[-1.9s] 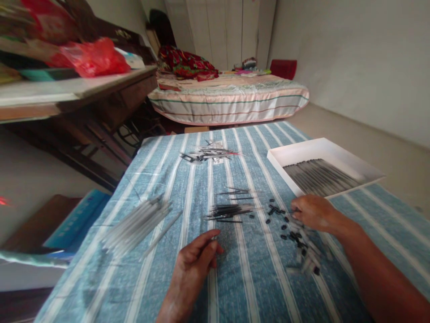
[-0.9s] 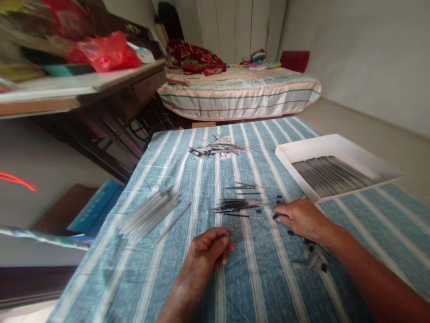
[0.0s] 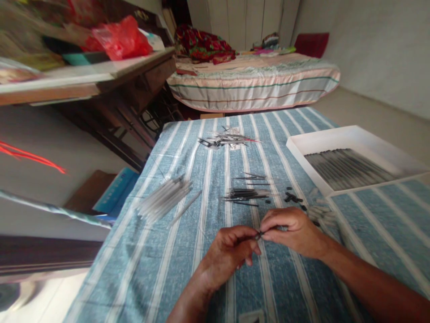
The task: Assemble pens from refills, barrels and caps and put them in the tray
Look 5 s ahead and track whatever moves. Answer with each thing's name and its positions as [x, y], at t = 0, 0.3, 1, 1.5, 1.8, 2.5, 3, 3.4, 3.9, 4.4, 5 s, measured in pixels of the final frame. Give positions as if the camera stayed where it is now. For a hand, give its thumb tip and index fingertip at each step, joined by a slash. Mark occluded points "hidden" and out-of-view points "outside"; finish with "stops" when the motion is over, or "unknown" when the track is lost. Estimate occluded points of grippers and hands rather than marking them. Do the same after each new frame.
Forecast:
translucent pen barrel: [250, 239] [250, 237] [238, 232] [225, 222] [225, 224] [231, 243] [245, 244] [236, 233] [249, 237] [248, 242] [246, 243]
black ink refill: [246, 205] [246, 205] [248, 205] [252, 214] [252, 216] [254, 235] [247, 244] hidden hidden hidden hidden
black pen tip: hidden hidden hidden hidden hidden hidden hidden [275, 214] [263, 229] [258, 238] [258, 238]
left hand: [258, 244]/[263, 242] [258, 243]/[260, 241] [247, 233]/[250, 232] [232, 226]/[235, 219] [233, 226]/[235, 220] [237, 249]/[242, 247] [248, 251]/[255, 250] [237, 236]/[243, 223] [254, 244]/[258, 236] [257, 248]/[258, 247] [254, 252]/[260, 255]
right hand: [263, 235]/[262, 237] [265, 230]/[264, 233] [267, 209]/[269, 214] [274, 212]/[278, 220] [276, 212]/[281, 221] [280, 226]/[288, 236] [268, 243]/[267, 244] [278, 211]/[276, 215] [266, 231]/[266, 231] [261, 240]/[261, 241] [258, 242]/[258, 248]

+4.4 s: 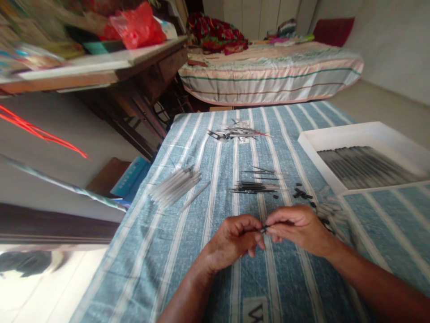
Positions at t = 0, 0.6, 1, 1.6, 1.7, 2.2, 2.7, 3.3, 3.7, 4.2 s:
translucent pen barrel: [254, 231] [252, 232] [254, 234] [254, 234] [254, 234] [253, 233] [254, 232] [257, 229] [256, 228] [249, 217]
black pen tip: [265, 229] [264, 229] [262, 231] [263, 231] [262, 232] [263, 231] [262, 230] [260, 220] [259, 214] [257, 207]
left hand: [263, 238]/[264, 237] [259, 241]/[265, 245] [261, 241]/[259, 235] [261, 241]/[260, 236] [260, 242]/[259, 236] [261, 240]/[259, 236] [261, 240]/[258, 234] [259, 236]/[261, 241] [258, 233]/[257, 242] [254, 221]/[251, 226]
right hand: [268, 230]/[267, 232] [264, 232]/[264, 238] [263, 231]/[273, 244] [264, 233]/[269, 240] [264, 232]/[275, 244] [264, 233]/[273, 243] [263, 232]/[274, 241] [264, 223]/[276, 236] [263, 222]/[277, 234] [303, 206]/[303, 207]

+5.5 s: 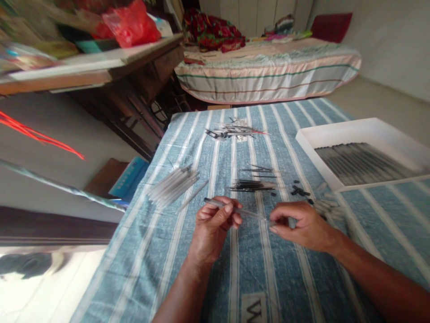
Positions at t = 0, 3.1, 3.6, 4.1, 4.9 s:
translucent pen barrel: [235, 209] [377, 153] hidden hidden hidden
right hand: [274, 228]/[277, 230] [386, 155]/[382, 161] [385, 154]/[386, 162] [305, 181]/[306, 188] [283, 193]/[281, 198]

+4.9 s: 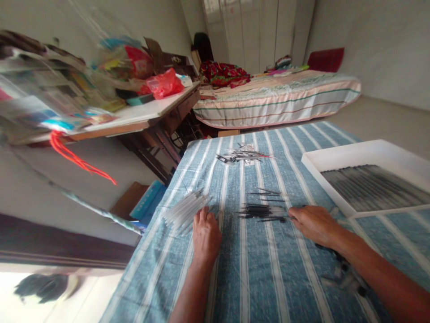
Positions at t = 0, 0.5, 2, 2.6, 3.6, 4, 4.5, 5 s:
translucent pen barrel: [207, 210] [238, 225] [255, 231] [258, 241] [263, 250] stops
black pen tip: hidden hidden hidden [283, 221] [273, 245] stops
left hand: [211, 220]/[216, 219] [241, 229]/[246, 219] [255, 240]/[259, 226] [262, 245]/[268, 237] [269, 255]/[275, 257] [269, 257]/[273, 263] stops
right hand: [294, 218]/[294, 222] [294, 215]/[293, 219] [286, 221]/[284, 226] [286, 222]/[284, 226] [275, 246]/[276, 251] [275, 248]/[275, 256] [271, 245]/[285, 260] [270, 251]/[280, 259]

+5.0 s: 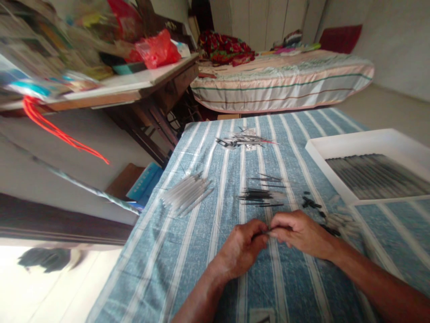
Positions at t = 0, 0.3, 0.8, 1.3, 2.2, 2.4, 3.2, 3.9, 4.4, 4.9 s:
translucent pen barrel: [262, 234] [261, 235] [262, 235] [262, 233] [257, 226] [250, 215] [239, 215] [243, 217] [246, 219] [248, 216]
black pen tip: [270, 231] hidden hidden hidden [267, 217] [255, 203] [220, 199] [220, 200] [225, 203] [226, 202]
translucent pen cap: hidden hidden hidden hidden hidden hidden [293, 230] [272, 235] [267, 232] [267, 228]
left hand: [266, 240]/[269, 245] [266, 241]/[270, 244] [266, 241]/[269, 242] [265, 238]/[269, 238] [259, 229]/[257, 236] [253, 223]/[247, 230] [243, 211]/[243, 213] [245, 212]/[244, 215] [251, 213]/[249, 218] [252, 213]/[251, 217]
right hand: [268, 233]/[277, 241] [269, 231]/[282, 244] [269, 230]/[281, 244] [269, 234]/[275, 241] [281, 216]/[285, 223] [332, 194]/[322, 196] [283, 237]/[290, 238] [270, 241]/[275, 245] [269, 239]/[277, 243] [268, 235]/[277, 239]

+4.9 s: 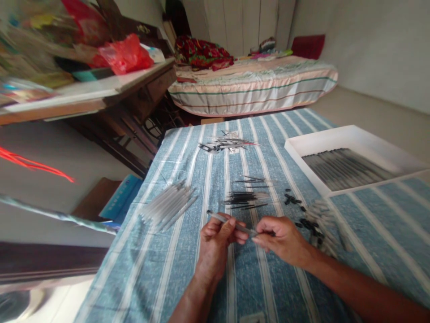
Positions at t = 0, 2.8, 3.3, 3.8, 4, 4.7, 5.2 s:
translucent pen barrel: [232, 223] [359, 158] hidden hidden hidden hidden hidden
translucent pen barrel: hidden hidden hidden hidden [181, 209] [207, 218] [226, 223]
right hand: [254, 240]/[263, 242] [369, 158]/[363, 160] [364, 156]/[362, 161] [352, 163]/[349, 165] [287, 192]/[284, 196] [268, 208]/[264, 214] [263, 209]/[262, 216]

